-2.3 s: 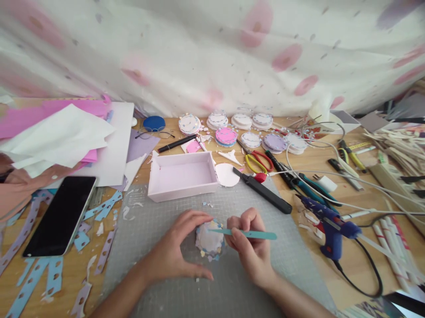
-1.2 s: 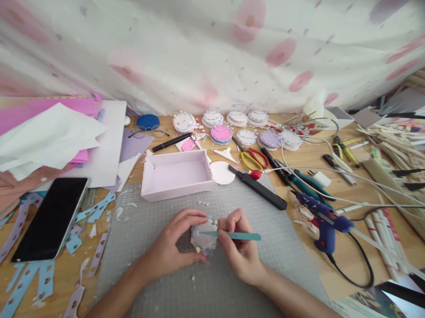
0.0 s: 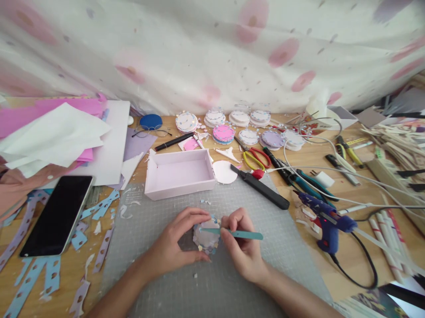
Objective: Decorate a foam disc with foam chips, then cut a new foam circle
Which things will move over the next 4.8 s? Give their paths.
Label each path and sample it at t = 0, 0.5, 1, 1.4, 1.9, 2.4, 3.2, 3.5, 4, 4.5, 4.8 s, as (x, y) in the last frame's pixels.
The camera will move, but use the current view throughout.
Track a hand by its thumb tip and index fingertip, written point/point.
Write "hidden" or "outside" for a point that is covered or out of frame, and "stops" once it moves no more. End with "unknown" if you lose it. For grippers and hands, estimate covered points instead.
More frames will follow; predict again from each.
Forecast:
teal tweezers: (233, 233) (236, 232) (234, 232) (236, 232) (235, 236) (232, 238) (237, 240) (244, 229) (232, 229) (236, 226) (232, 230)
right hand: (226, 227)/(233, 234) (229, 227)/(235, 234) (227, 227)/(233, 233) (229, 227)/(235, 233) (227, 232)/(232, 238) (223, 234)/(229, 239) (231, 238)/(236, 242) (238, 232)/(243, 229) (226, 232)/(228, 235) (228, 228)/(231, 231) (224, 231)/(227, 235)

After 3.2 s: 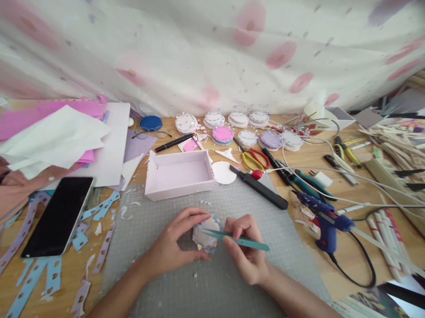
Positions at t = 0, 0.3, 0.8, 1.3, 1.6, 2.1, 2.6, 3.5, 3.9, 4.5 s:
teal tweezers: (236, 239) (242, 229) (231, 229) (235, 226) (231, 230) (244, 219) (247, 201) (246, 200) (232, 212) (227, 214)
left hand: (209, 259)/(213, 218) (209, 261)/(211, 218) (210, 260)/(211, 218) (210, 259)/(213, 217) (209, 260)/(212, 218) (210, 260)/(212, 218) (211, 260)/(210, 218) (209, 269)/(210, 218) (201, 242)/(207, 219) (197, 233)/(201, 219)
right hand: (230, 238)/(235, 242) (237, 231)/(241, 228) (225, 232)/(227, 235) (227, 228)/(230, 230) (223, 231)/(226, 235) (235, 220)/(240, 218) (248, 201)/(251, 199) (250, 200)/(252, 197) (237, 213)/(239, 211) (228, 217)/(232, 213)

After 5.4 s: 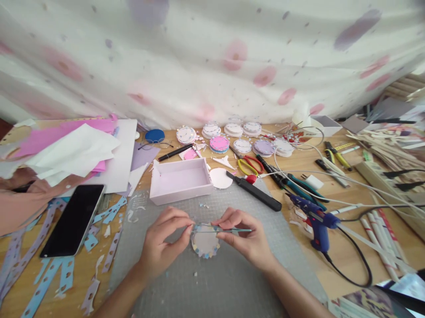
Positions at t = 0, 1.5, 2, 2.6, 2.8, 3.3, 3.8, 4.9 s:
teal tweezers: (224, 230) (271, 223) (191, 196) (180, 198) (179, 198) (228, 191) (242, 197) (225, 211)
pale pink open box: (181, 181) (181, 192) (180, 191) (180, 188) (180, 187) (182, 186) (181, 177) (181, 176)
small pale yellow foam chip: hidden hidden hidden hidden hidden (201, 189) (218, 194) (197, 211)
left hand: (189, 226)/(196, 227) (162, 216)/(170, 213) (162, 214)/(169, 209) (159, 214)/(168, 207) (159, 214)/(168, 208) (159, 213)/(168, 207) (162, 196)/(167, 192) (192, 213)/(197, 212)
right hand: (217, 236)/(223, 232) (261, 222)/(264, 223) (190, 197)/(190, 200) (183, 196)/(182, 200) (182, 196)/(181, 200) (222, 190)/(225, 191) (235, 196)/(239, 197) (218, 212)/(220, 213)

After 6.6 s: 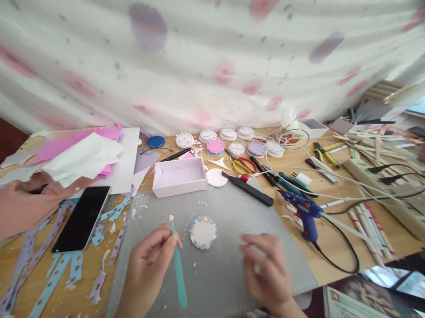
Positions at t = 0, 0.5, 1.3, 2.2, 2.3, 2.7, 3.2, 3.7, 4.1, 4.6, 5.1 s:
teal tweezers: (177, 261) (171, 257) (184, 233) (184, 234) (183, 234) stops
blue hot glue gun: (305, 209) (276, 204) (232, 196) (226, 200) (226, 199) (226, 200) (226, 199) (227, 200) (226, 200) (227, 201) (229, 202)
small pale yellow foam chip: (171, 217) (171, 217) (192, 204) (194, 206) stops
left hand: (175, 234)/(175, 251) (171, 232)/(169, 250) (190, 215)/(185, 229) (190, 217)/(182, 229) stops

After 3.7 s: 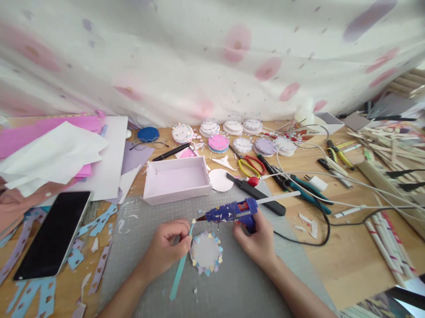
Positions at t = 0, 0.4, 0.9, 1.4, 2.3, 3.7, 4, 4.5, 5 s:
teal tweezers: (182, 261) (182, 261) (183, 261) (183, 263) (183, 262) outside outside (258, 261) (237, 241)
blue hot glue gun: (234, 212) (234, 212) (235, 214) (238, 216) (233, 214) (332, 226) stops
small pale yellow foam chip: (194, 221) (193, 221) (193, 222) (194, 222) (194, 222) (189, 260) (204, 235) (221, 224) (203, 238)
left hand: (189, 236)/(179, 252) (189, 236)/(180, 252) (189, 237)/(181, 252) (189, 237)/(180, 252) (190, 238)/(181, 253) (184, 307)/outside (209, 276)/(206, 309) (200, 240)/(199, 257) (213, 281)/(210, 234)
right hand: (237, 222)/(240, 221) (236, 222)/(237, 219) (238, 222)/(238, 216) (239, 222)/(241, 220) (236, 223)/(236, 217) (343, 256)/(360, 261) (279, 304)/outside (243, 246)/(252, 267) (232, 232)/(239, 240)

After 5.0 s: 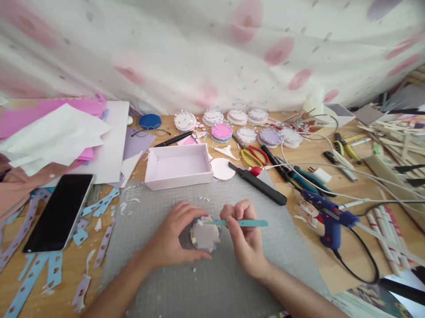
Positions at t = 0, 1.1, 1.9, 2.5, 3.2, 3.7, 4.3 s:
teal tweezers: (236, 223) (227, 226) (226, 226) (226, 225) (228, 227) (228, 225) (246, 199)
small pale yellow foam chip: (203, 220) (196, 227) (196, 228) (196, 228) (196, 229) (196, 229) hidden
left hand: (211, 261)/(209, 217) (210, 257)/(212, 215) (209, 259)/(211, 215) (208, 260)/(211, 215) (207, 261)/(210, 216) (207, 260)/(210, 214) (207, 253)/(207, 212)
right hand: (232, 214)/(238, 222) (221, 220)/(228, 227) (221, 219)/(227, 226) (220, 220)/(226, 226) (222, 220)/(228, 226) (222, 218)/(228, 224) (241, 194)/(241, 198)

